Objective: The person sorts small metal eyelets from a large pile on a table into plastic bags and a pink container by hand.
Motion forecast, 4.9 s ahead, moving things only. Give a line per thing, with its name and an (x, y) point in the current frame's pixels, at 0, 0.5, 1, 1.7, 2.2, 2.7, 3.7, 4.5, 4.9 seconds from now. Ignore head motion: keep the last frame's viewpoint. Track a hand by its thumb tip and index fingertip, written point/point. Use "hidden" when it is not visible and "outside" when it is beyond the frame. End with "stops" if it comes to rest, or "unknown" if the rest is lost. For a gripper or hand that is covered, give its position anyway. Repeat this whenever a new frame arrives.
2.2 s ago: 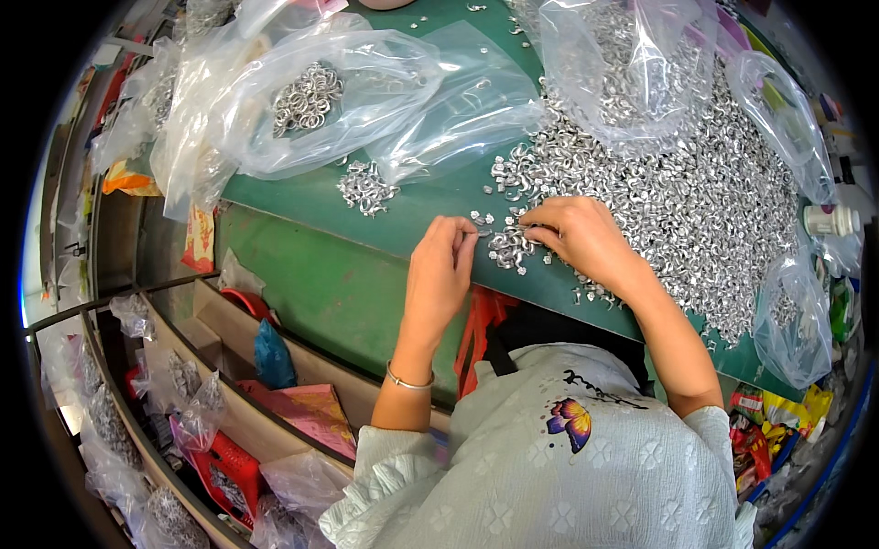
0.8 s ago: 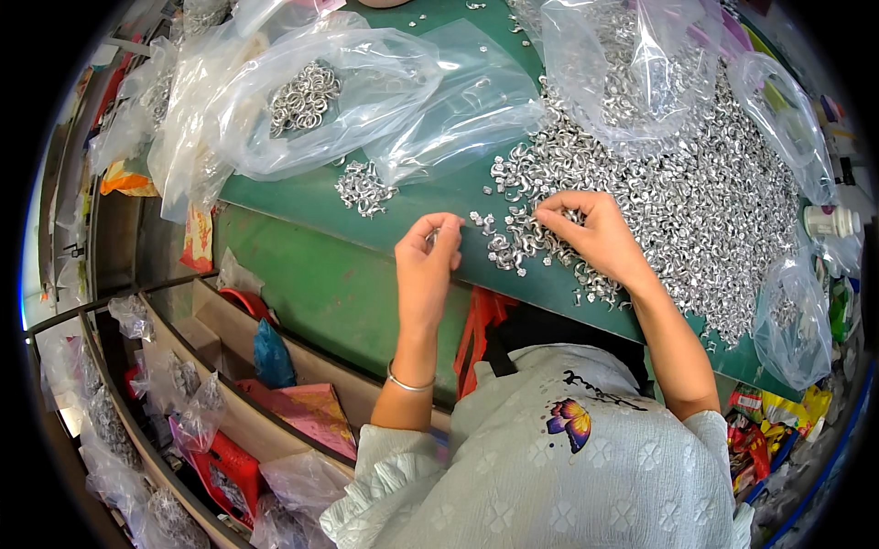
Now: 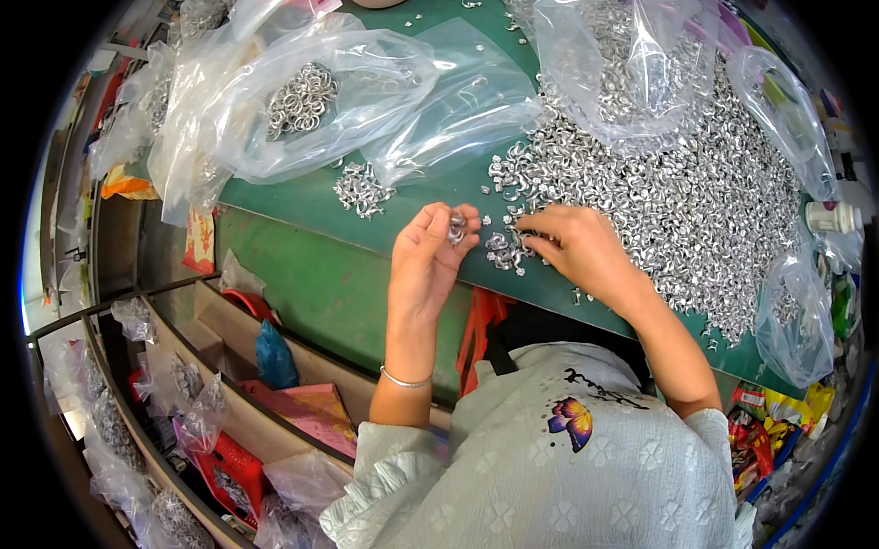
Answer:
handful of silver metal eyelets: (456, 228) (470, 260) (472, 251) (475, 237) (497, 245) (496, 251) (496, 249) (522, 248) (529, 252)
handful of silver metal eyelets: (573, 215) (573, 215) (563, 224) (549, 237) (562, 227) (568, 236) (579, 238) (584, 237) (613, 218)
left hand: (446, 211)/(456, 209) (493, 251)/(486, 232) (487, 244)/(481, 239) (495, 227)/(491, 225) (511, 239)/(521, 215) (514, 243)/(527, 226) (521, 242)/(525, 226) (529, 236)/(537, 221) (520, 237)/(533, 222)
right hand: (528, 245)/(525, 229) (547, 216)/(539, 221) (532, 215)/(522, 217) (518, 230)/(519, 217) (521, 235)/(525, 229) (534, 242)/(534, 238) (547, 230)/(542, 227) (550, 233)/(549, 241) (586, 214)/(585, 212)

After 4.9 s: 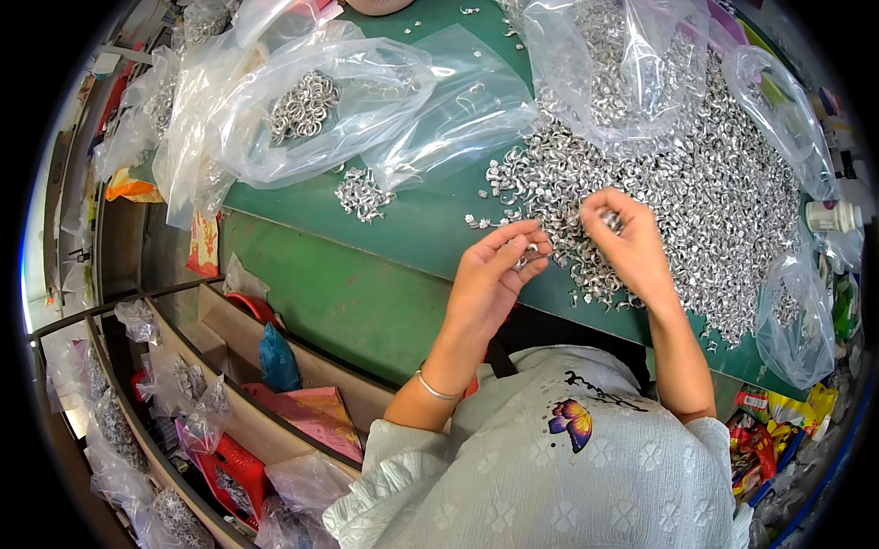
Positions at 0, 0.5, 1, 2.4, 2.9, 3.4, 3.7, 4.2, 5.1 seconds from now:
handful of silver metal eyelets: (526, 255) (481, 265) hidden (473, 228) (462, 267) (469, 255) (458, 277) (463, 263) (473, 237)
handful of silver metal eyelets: (610, 221) hidden hidden (614, 231) (603, 236) (592, 242) (584, 246) hidden hidden
left hand: (518, 240)/(530, 226) (503, 252)/(496, 246) (516, 245)/(511, 231) (471, 213)/(477, 211) (486, 251)/(485, 246) (483, 244)/(476, 237) (458, 233)/(478, 257) (510, 256)/(506, 248) (497, 205)/(504, 204)
right hand: (582, 217)/(582, 215) (547, 253)/(546, 240) (553, 244)/(553, 230) (614, 193)/(598, 212) (521, 270)/(522, 255) (525, 267)/(521, 249) (580, 222)/(560, 233) (587, 200)/(577, 219) (568, 188)/(563, 179)

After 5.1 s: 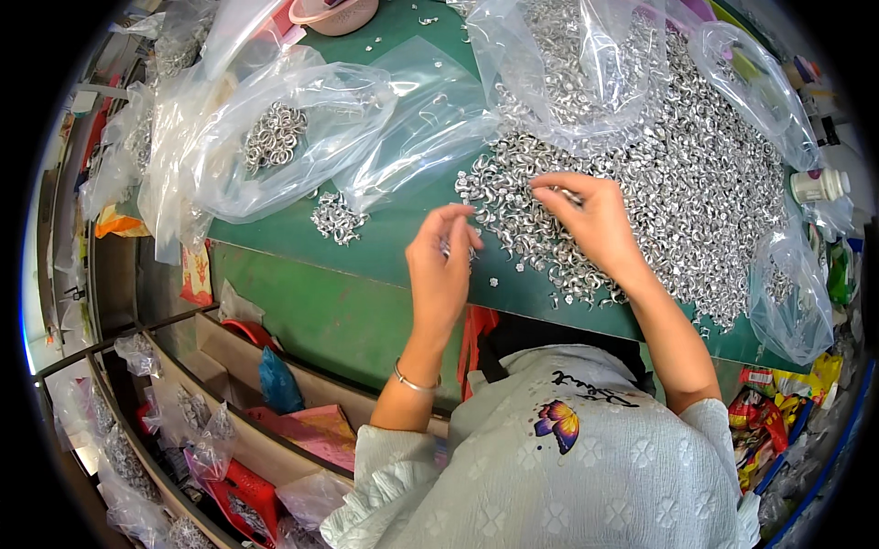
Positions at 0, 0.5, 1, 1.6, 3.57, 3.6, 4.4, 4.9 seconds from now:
handful of silver metal eyelets: (448, 250) hidden hidden (472, 237) (532, 273) (535, 275) (560, 268) (575, 263)
handful of silver metal eyelets: hidden hidden (645, 216) (659, 260) (624, 263) (628, 262) hidden hidden
left hand: (468, 216)/(476, 214) (460, 198)/(454, 182) (460, 194)/(458, 184) (456, 205)/(479, 218) (542, 232)/(559, 232) (545, 235)/(562, 237) (578, 237)/(606, 241) (563, 221)/(583, 233)
right hand: (538, 191)/(533, 182) (540, 177)/(536, 188) (644, 170)/(637, 190) (655, 225)/(639, 255) (595, 262)/(597, 259) (597, 262)/(597, 260) (576, 281)/(578, 271) (627, 259)/(627, 238)

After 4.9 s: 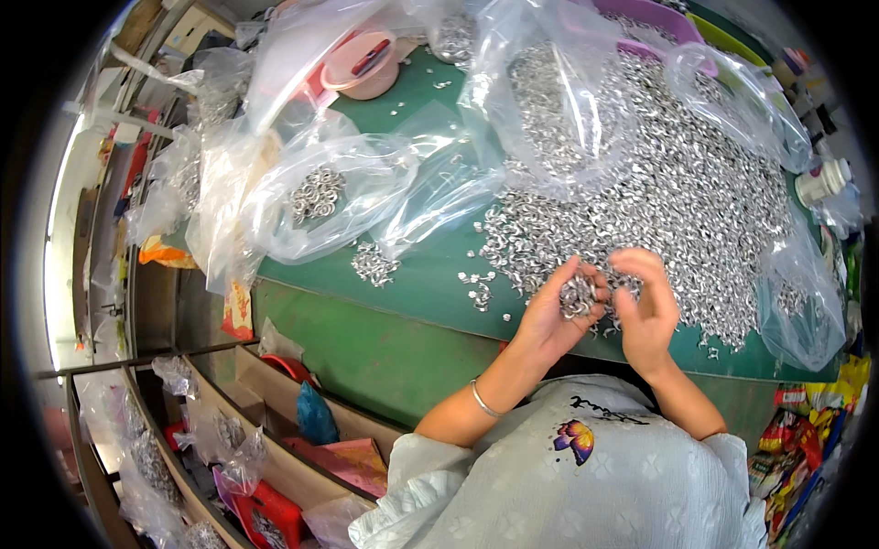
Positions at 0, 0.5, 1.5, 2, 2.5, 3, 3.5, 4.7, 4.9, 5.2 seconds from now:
handful of silver metal eyelets: (578, 295) (596, 289) hidden hidden hidden hidden hidden hidden hidden hidden
left hand: (565, 258)/(583, 267) (600, 260)/(611, 255) (802, 298)/(799, 292) (618, 297)/(626, 273) (587, 288)/(588, 262) (582, 302)/(584, 274) (578, 259)/(577, 240) (547, 256)/(553, 240) (569, 250)/(574, 233) (550, 249)/(549, 242)
right hand: (617, 286)/(615, 267) (642, 266)/(617, 243) (761, 350)/(766, 326) (684, 314)/(695, 295) (621, 310)/(649, 272) (625, 297)/(632, 284) (633, 298)/(635, 291) (598, 252)/(598, 243) (610, 254)/(612, 244) (637, 253)/(643, 255)

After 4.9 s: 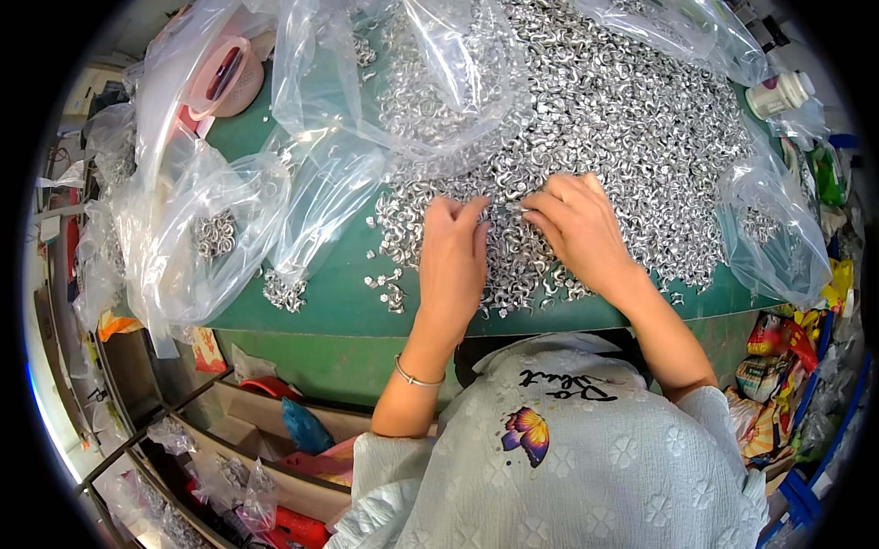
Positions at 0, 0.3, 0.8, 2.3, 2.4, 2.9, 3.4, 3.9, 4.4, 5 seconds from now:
small bunch of silver metal eyelets: (445, 242) (457, 246) (476, 252) (491, 262) (467, 248) hidden hidden hidden (474, 260) hidden
small bunch of silver metal eyelets: hidden hidden (579, 230) (586, 252) hidden hidden hidden hidden hidden hidden
left hand: (482, 222)/(483, 201) (460, 225)/(457, 218) (482, 255)/(476, 236) (507, 248)/(506, 243) (490, 243)/(489, 239) (485, 249)/(482, 235) (472, 244)/(469, 234) (498, 264)/(494, 243) (496, 252)/(491, 241) (445, 266)/(456, 253)
right hand: (532, 216)/(532, 205) (565, 209)/(572, 210) (575, 210)/(578, 215) (548, 244)/(538, 226) (558, 229)/(555, 219) (535, 246)/(533, 242) (535, 235)/(541, 236) (570, 212)/(555, 221) (548, 262)/(539, 255) (550, 260)/(553, 251)

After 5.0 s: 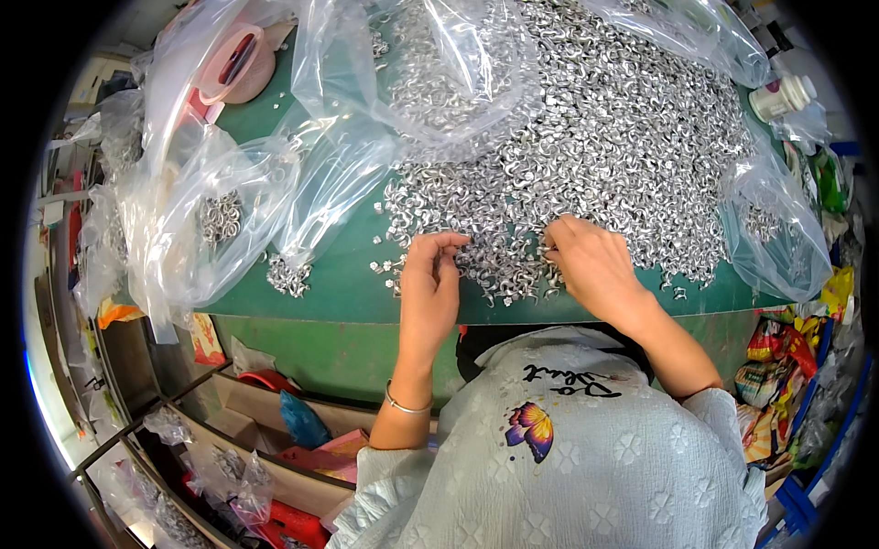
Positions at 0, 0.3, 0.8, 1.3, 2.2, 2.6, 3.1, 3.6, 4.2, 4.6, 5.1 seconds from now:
small bunch of silver metal eyelets: hidden hidden hidden (452, 250) (451, 249) (466, 265) (485, 284) (499, 280) (477, 243) (492, 220) hidden
small bunch of silver metal eyelets: hidden hidden (599, 223) (598, 233) (573, 226) hidden hidden hidden hidden hidden hidden
left hand: (451, 255)/(462, 242) (481, 263)/(472, 252) (476, 260)/(470, 254) (435, 245)/(451, 237) (451, 230)/(460, 230) (424, 229)/(442, 224) (474, 244)/(506, 233) (502, 245)/(522, 239) (505, 230)/(502, 223) (506, 205)/(505, 200) (475, 211)/(493, 218)
right hand: (555, 251)/(558, 241) (562, 240)/(568, 231) (576, 239)/(563, 221) (576, 240)/(578, 233) (573, 213)/(561, 220) (487, 225)/(488, 205) (492, 267)/(486, 263) (515, 196)/(509, 170) (572, 216)/(570, 204) (558, 197)/(557, 185) (526, 191)/(529, 181)

